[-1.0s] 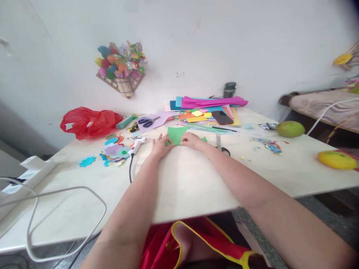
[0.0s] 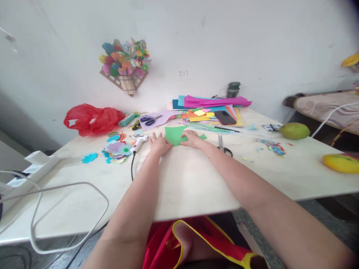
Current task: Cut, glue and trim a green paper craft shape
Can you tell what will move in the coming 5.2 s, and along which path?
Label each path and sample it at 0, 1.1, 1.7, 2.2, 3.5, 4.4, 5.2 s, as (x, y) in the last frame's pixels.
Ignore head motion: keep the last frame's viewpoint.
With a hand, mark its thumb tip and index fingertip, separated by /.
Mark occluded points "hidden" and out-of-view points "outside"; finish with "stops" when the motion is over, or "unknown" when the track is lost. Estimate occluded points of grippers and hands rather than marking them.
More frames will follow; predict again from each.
left hand: (173, 145)/(169, 147) (178, 142)/(170, 135) (176, 141)/(169, 135) (170, 144)/(165, 136) (178, 141)/(175, 141) (181, 141)/(172, 142) (181, 142)/(170, 144)
right hand: (180, 144)/(181, 137) (179, 144)/(180, 136) (177, 143)/(179, 135) (179, 142)/(177, 136) (174, 145)/(173, 138) (173, 147)/(172, 139) (172, 148)/(170, 141)

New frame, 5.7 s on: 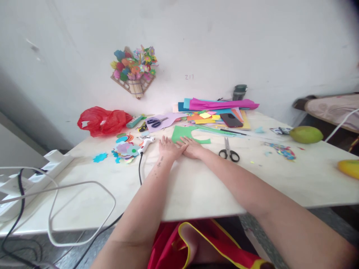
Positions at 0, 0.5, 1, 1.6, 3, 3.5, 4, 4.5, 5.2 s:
left hand: (185, 144)/(172, 141) (184, 145)/(172, 143) (185, 147)/(176, 143) (183, 147)/(174, 142) (175, 144)/(176, 143) (175, 142)/(177, 142) (173, 137)/(174, 137) (176, 138)/(178, 139) (179, 142)/(180, 145)

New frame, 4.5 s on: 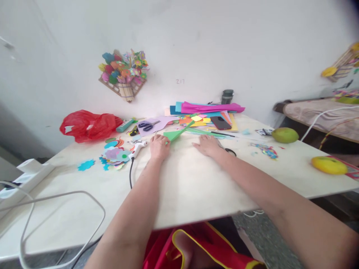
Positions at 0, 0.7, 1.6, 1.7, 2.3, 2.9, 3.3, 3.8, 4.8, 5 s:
left hand: (168, 142)/(170, 143) (171, 146)/(173, 149) (172, 151)/(172, 150) (172, 151)/(172, 150) (173, 150)/(172, 150) (172, 148)/(171, 150) (172, 147)/(171, 151) (172, 148)/(167, 146) (166, 149)/(163, 150) (166, 150)/(163, 151)
right hand: (193, 143)/(199, 137) (189, 140)/(187, 134) (182, 148)/(182, 150) (182, 148)/(182, 150) (182, 147)/(181, 149) (180, 146)/(181, 149) (179, 146)/(181, 148) (179, 149)/(175, 151) (177, 151)/(176, 154) (176, 151)/(176, 153)

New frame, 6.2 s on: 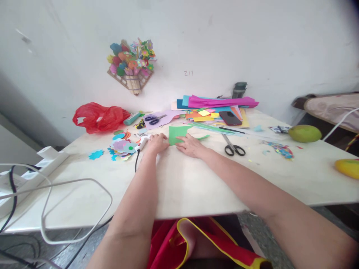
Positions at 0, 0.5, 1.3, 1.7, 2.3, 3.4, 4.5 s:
left hand: (168, 143)/(166, 139) (174, 141)/(170, 134) (171, 140)/(168, 132) (177, 138)/(177, 138) (184, 143)/(181, 143) (185, 142)/(181, 144) (184, 142)/(179, 140)
right hand: (177, 147)/(175, 145) (176, 148)/(175, 147) (186, 144)/(184, 143) (188, 144)/(187, 144) (190, 143)/(190, 143) (188, 142)/(192, 143) (195, 142)/(197, 142)

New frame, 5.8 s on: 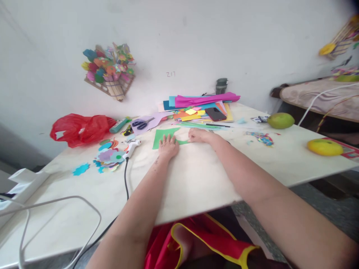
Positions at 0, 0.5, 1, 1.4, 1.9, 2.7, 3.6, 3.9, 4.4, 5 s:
left hand: (177, 142)/(174, 137) (178, 142)/(174, 136) (181, 141)/(174, 136) (181, 142)/(174, 136) (181, 142)/(173, 135) (163, 143)/(159, 138) (178, 143)/(175, 138) (177, 142)/(174, 137) (176, 142)/(172, 137) (164, 142)/(162, 135)

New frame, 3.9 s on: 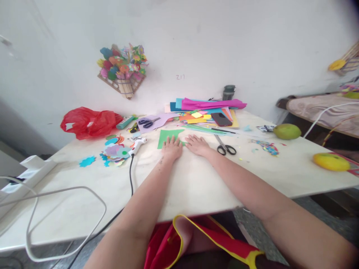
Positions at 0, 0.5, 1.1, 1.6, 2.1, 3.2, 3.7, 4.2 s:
left hand: (182, 143)/(179, 138) (181, 143)/(177, 137) (169, 142)/(168, 135) (183, 147)/(185, 143) (182, 146)/(184, 139) (181, 146)/(183, 144) (181, 145)/(180, 141) (180, 145)/(181, 145)
right hand: (186, 144)/(185, 138) (185, 143)/(186, 137) (195, 142)/(190, 137) (194, 143)/(189, 142) (194, 143)/(193, 145) (193, 143)/(192, 145) stops

